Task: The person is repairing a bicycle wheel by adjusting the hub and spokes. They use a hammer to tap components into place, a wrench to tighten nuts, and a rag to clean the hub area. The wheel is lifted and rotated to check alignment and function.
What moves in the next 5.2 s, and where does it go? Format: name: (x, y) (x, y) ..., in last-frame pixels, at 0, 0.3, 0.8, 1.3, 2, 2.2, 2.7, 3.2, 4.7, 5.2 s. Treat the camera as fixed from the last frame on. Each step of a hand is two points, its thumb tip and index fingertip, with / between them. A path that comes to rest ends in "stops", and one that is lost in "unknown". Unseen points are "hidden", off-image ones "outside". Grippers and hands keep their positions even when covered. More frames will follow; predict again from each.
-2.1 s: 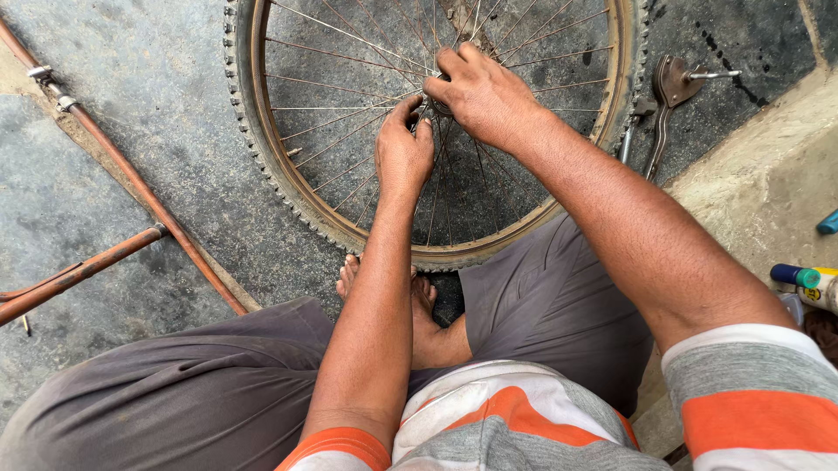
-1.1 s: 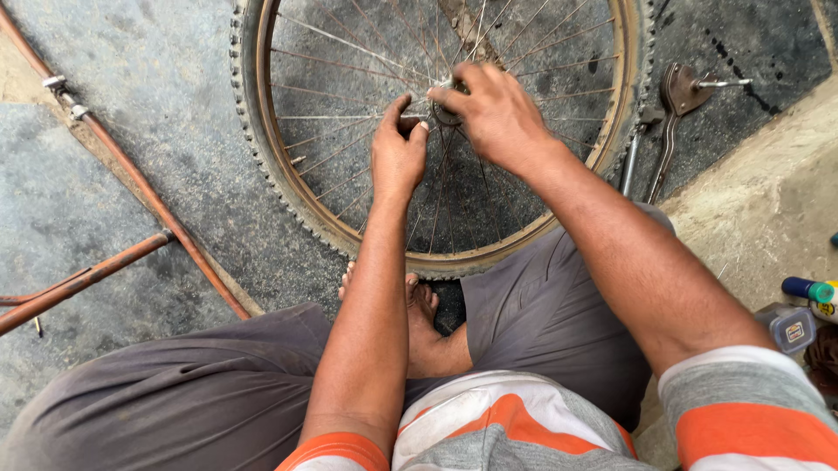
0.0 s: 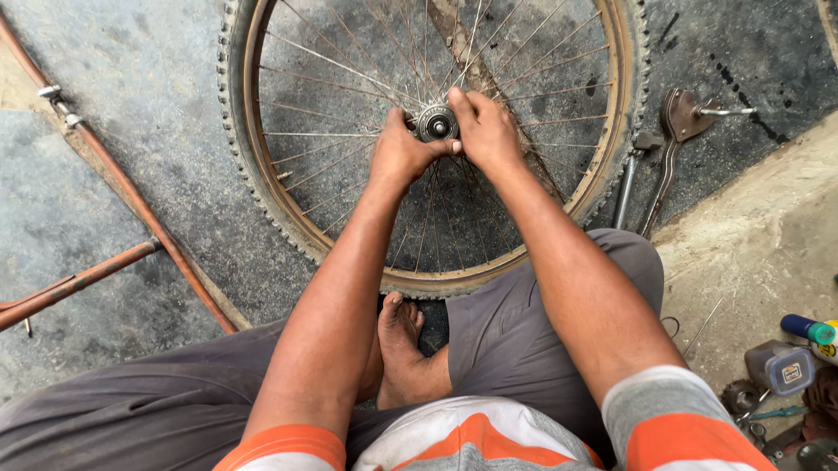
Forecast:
left hand: (449, 150)/(399, 118) (449, 146)/(392, 116) (453, 147)/(421, 120) (452, 147)/(412, 125) (460, 149)/(406, 114) (440, 140)/(419, 120) (421, 140)/(411, 127) (436, 148)/(421, 132) (429, 169)/(407, 119) (402, 161)/(406, 110)
right hand: (454, 91)/(460, 103) (451, 106)/(467, 116) (448, 105)/(444, 103) (455, 112)/(466, 124) (446, 107)/(460, 122) (467, 96)/(450, 109) (453, 114)/(447, 102) (438, 113)/(436, 105) (443, 105)/(477, 83) (436, 160)/(443, 82)

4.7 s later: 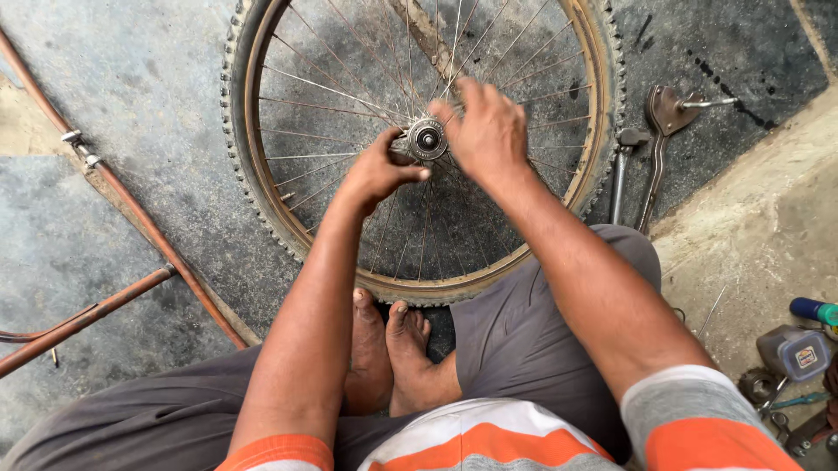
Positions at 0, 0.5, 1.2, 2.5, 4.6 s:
toothed metal freewheel sprocket: (427, 139) (418, 141) (411, 140) (445, 94) (445, 94)
small olive-green rag: hidden hidden hidden (708, 394) (603, 413)
left hand: (423, 176)/(398, 131) (397, 172)/(395, 123) (394, 174)/(392, 123) (525, 182)/(547, 155) (498, 198)/(498, 178)
right hand: (426, 115)/(458, 89) (428, 167)/(424, 92) (424, 152)/(416, 113) (701, 411)/(729, 400) (754, 469)/outside

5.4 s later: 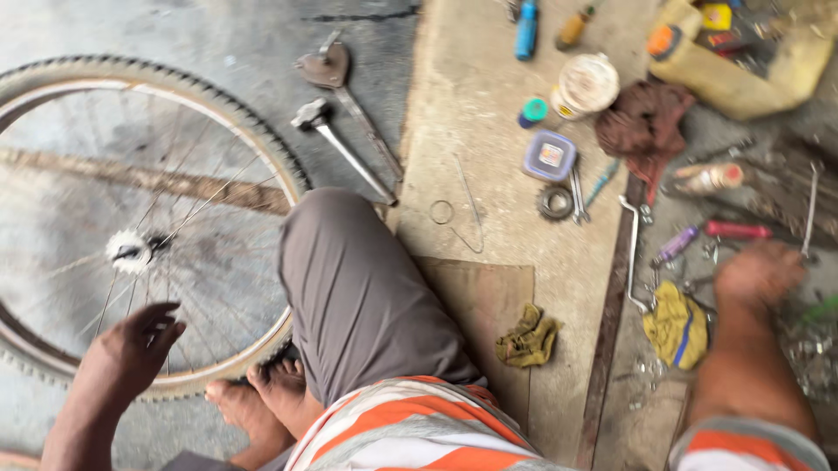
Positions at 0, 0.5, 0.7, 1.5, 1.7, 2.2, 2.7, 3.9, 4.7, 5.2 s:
toothed metal freewheel sprocket: (128, 251) (128, 251) (128, 251) (128, 251) (128, 251) (128, 251) (128, 251) (128, 251) (155, 258) (158, 257)
steel hammer with metal handle: (342, 148) (342, 148) (342, 148) (349, 125) (351, 122) (118, 158) (16, 203) (86, 196) (218, 223) (218, 224)
thin metal punch: hidden (460, 108) (209, 200) (59, 248) (63, 247) (85, 238) (88, 237) (122, 259) (179, 285) (179, 288)
left hand: (179, 326)/(172, 307) (290, 277)/(267, 227) (177, 218)/(183, 193) (70, 247)/(77, 244) (74, 246)/(76, 245) (91, 246)/(89, 248) (98, 251)/(94, 249) (130, 261)/(130, 258) (191, 266)/(194, 268) (191, 265)/(194, 268)
right hand: (710, 260)/(732, 254) (520, 97)/(499, 94) (256, 170)/(252, 175) (343, 115)/(354, 101) (345, 117)/(353, 100) (118, 165)/(119, 143) (26, 215)/(23, 192) (90, 210)/(100, 199) (195, 219)/(200, 218) (192, 220)/(198, 218)

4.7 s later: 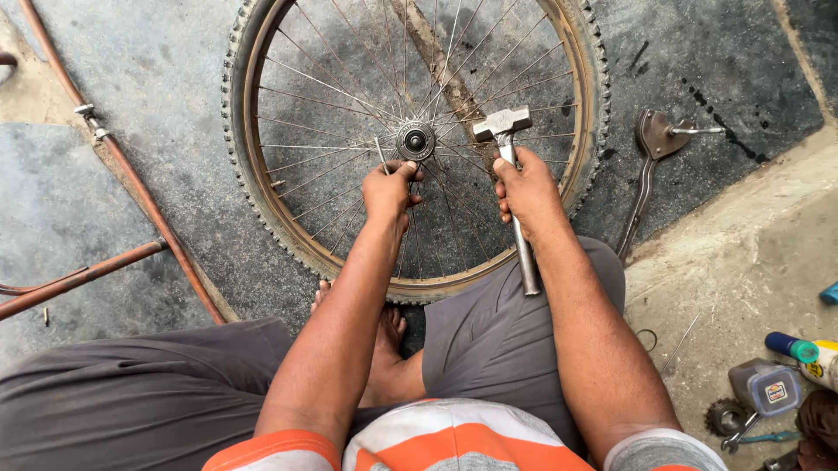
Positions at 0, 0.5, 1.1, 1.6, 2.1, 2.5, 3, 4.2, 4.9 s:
steel hammer with metal handle: (513, 190) (512, 190) (512, 186) (510, 184) (509, 183) (509, 183) (513, 179) (484, 44) (492, 64)
thin metal punch: (385, 166) (383, 168) (383, 159) (358, 131) (372, 131) (372, 132) (409, 89) (418, 105) (429, 114)
left hand: (412, 164)/(410, 167) (413, 164)/(410, 167) (408, 163)/(398, 169) (376, 132)/(379, 125) (397, 142)/(394, 144) (399, 144)/(395, 147) (412, 90)/(422, 100) (426, 118)/(418, 112) (426, 134)/(421, 129)
right hand: (497, 165)/(494, 162) (495, 163)/(492, 161) (495, 163)/(493, 158) (493, 159)/(492, 156) (490, 160)/(489, 154) (489, 161)/(489, 156) (493, 156)/(493, 151) (467, 63)/(477, 35) (483, 73)/(494, 61)

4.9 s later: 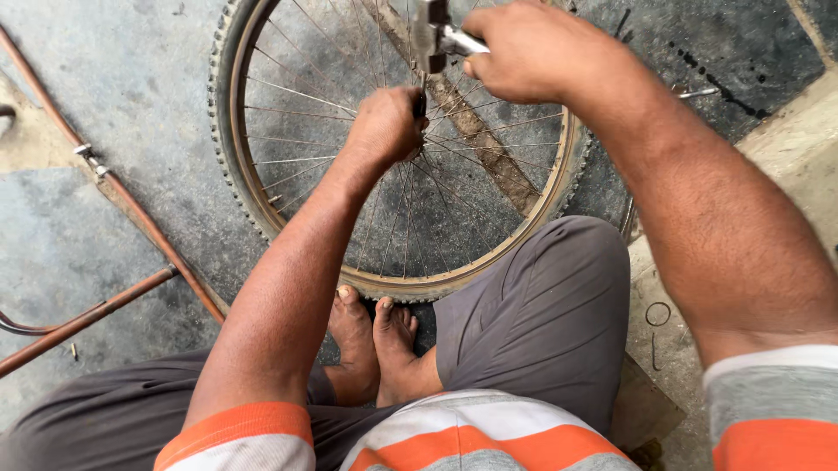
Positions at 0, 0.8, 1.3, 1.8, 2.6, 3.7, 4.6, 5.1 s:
toothed metal freewheel sprocket: (409, 129) (409, 129) (409, 129) (397, 142) stops
steel hammer with metal handle: (469, 44) (543, 189) (661, 182) (563, 169) stops
thin metal punch: (422, 99) (451, 151) (348, 135) (360, 137) stops
left hand: (421, 120)/(416, 116) (434, 142)/(425, 142) (381, 142)/(363, 125) (390, 139)/(380, 135) (384, 125)/(384, 141) (389, 129)/(384, 142) (391, 128)/(387, 134) (390, 137)/(383, 135)
right hand: (467, 52)/(478, 37) (520, 160)/(523, 140) (654, 154)/(654, 155) (432, 152)/(435, 100) (422, 168)/(440, 122) (416, 169)/(449, 133) (410, 168)/(426, 110) (412, 162)/(430, 118)

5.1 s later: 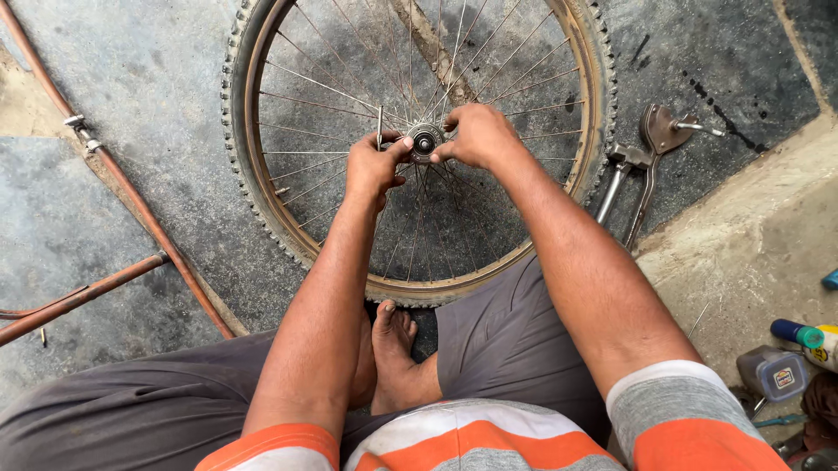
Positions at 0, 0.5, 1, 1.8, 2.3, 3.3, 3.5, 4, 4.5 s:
left hand: (409, 140)/(400, 137) (410, 140)/(401, 138) (410, 129)/(400, 145) (414, 139)/(406, 130) (415, 133)/(407, 136) (403, 127)/(402, 132) (408, 135)/(404, 130) (389, 131)/(400, 127) (396, 142)/(397, 126)
right hand: (428, 166)/(448, 124) (431, 168)/(451, 128) (421, 178)/(452, 135) (434, 122)/(451, 96) (437, 132)/(442, 103) (441, 173)/(435, 107) (435, 155)/(429, 106) (437, 160)/(425, 122) (435, 163)/(433, 119)

